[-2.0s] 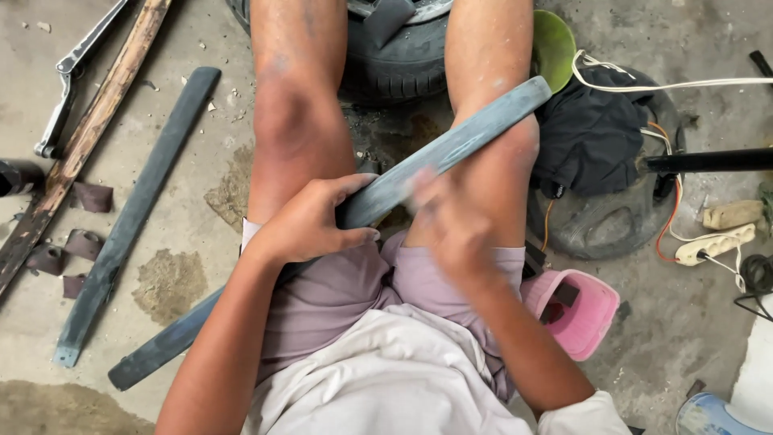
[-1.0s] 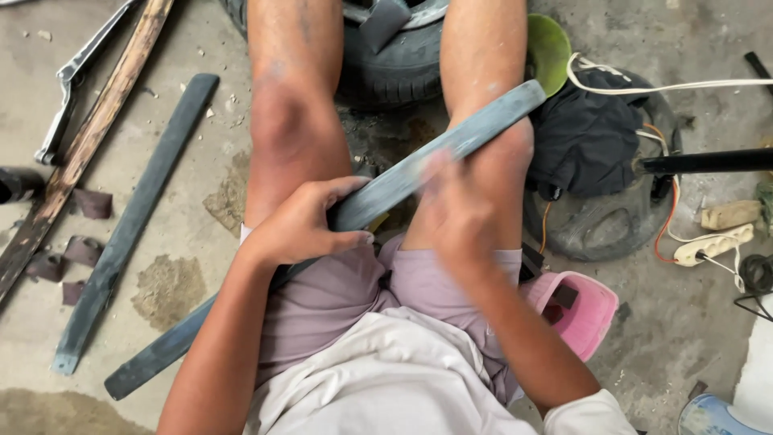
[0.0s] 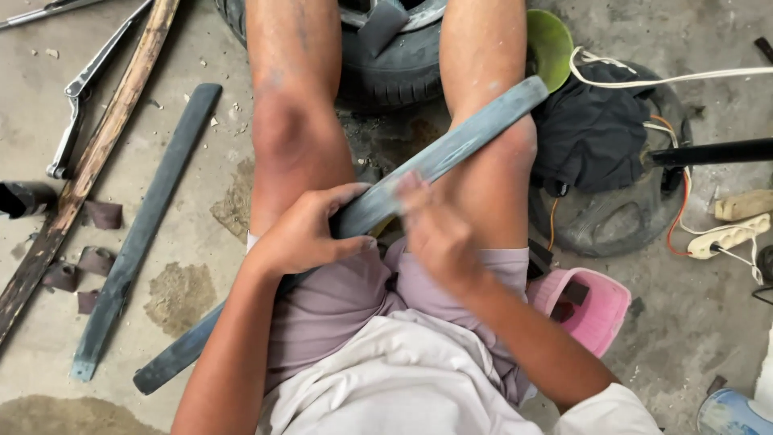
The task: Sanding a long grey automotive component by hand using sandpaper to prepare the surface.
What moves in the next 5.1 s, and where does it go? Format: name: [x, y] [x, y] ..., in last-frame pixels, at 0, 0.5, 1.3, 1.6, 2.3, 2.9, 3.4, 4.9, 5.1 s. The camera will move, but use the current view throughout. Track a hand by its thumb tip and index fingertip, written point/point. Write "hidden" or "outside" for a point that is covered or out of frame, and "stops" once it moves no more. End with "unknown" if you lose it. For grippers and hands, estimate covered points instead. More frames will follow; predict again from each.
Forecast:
long curved grey trim piece: [356, 217] [355, 219] [357, 218] [355, 218] [356, 218] [356, 222] [354, 217] [355, 191] [356, 190]
dusty grey sandpaper piece: [405, 190] [404, 179] [469, 136] [473, 128] [398, 188] [400, 191] [476, 125] [442, 145] [476, 129]
left hand: [371, 249]/[371, 187] [371, 253]/[373, 194] [368, 248]/[372, 193] [372, 249]/[372, 192] [372, 249]/[375, 191] [368, 253]/[375, 200] [371, 248]/[375, 193] [345, 210]/[367, 167] [344, 212]/[367, 170]
right hand: [401, 199]/[404, 181] [401, 189]/[397, 172] [461, 147]/[460, 132] [462, 140]/[473, 117] [407, 191]/[396, 171] [406, 193]/[400, 172] [467, 145]/[479, 126] [445, 167]/[443, 140] [473, 153]/[480, 126]

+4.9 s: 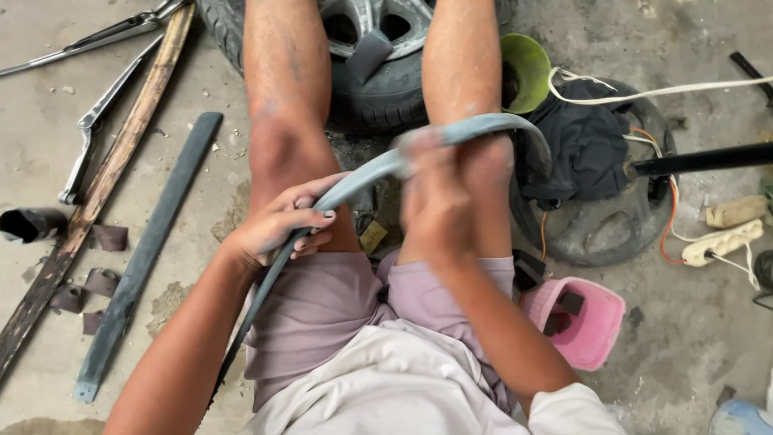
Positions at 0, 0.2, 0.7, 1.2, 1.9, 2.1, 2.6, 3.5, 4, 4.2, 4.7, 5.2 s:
long curved grey trim piece: [336, 197] [337, 197] [338, 194] [347, 189] [346, 192] [338, 198] [340, 186] [341, 181] [335, 182] [332, 187] [336, 180] [338, 187]
dusty grey sandpaper piece: [413, 150] [445, 134] [372, 180] [404, 154] [346, 213] [359, 185] [404, 134] [386, 132] [405, 130] [370, 189] [342, 213] [450, 151]
left hand: [326, 215]/[348, 175] [326, 217]/[348, 178] [324, 213]/[350, 174] [331, 198]/[359, 172] [326, 195]/[349, 179] [330, 192]/[355, 175] [328, 185]/[354, 168] [324, 178]/[348, 161] [318, 183]/[345, 167] stops
right hand: [417, 171]/[414, 145] [444, 157]/[448, 131] [375, 190]/[362, 164] [408, 182]/[395, 156] [353, 212]/[338, 200] [369, 193]/[365, 163] [413, 163]/[417, 135] [384, 163]/[379, 135] [388, 166]/[380, 142] [375, 198]/[363, 174] [370, 204]/[357, 170] [454, 165]/[441, 160]

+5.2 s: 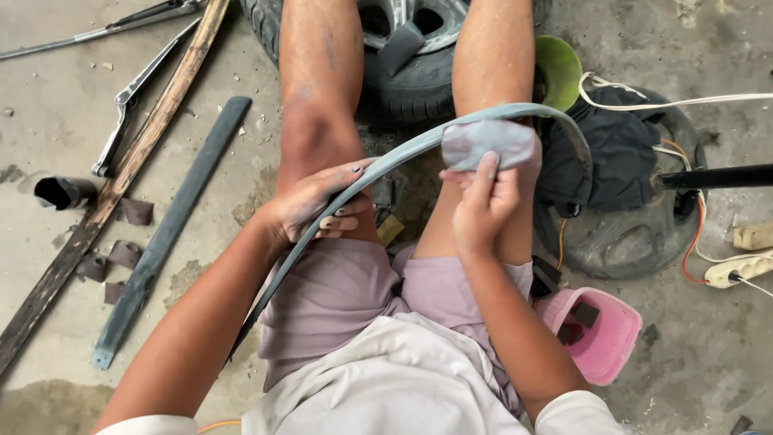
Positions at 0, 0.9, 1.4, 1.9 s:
dusty grey sandpaper piece: [486, 144] [439, 162] [462, 139] [412, 187]
right hand: [488, 158]/[475, 152] [438, 163]/[447, 143] [447, 150]/[454, 133] [407, 188]/[414, 171]

